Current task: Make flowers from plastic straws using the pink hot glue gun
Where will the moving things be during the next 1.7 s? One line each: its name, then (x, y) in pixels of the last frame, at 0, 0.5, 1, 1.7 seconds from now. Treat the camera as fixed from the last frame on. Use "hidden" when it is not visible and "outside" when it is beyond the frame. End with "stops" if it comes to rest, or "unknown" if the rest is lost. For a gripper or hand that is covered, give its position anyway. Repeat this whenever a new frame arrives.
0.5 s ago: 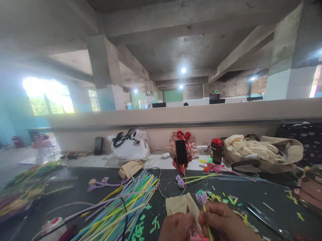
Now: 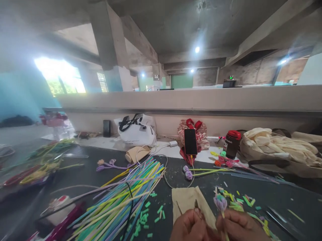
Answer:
purple and teal straw flower with green stem: (224, 220) (225, 223) (221, 225) (219, 230)

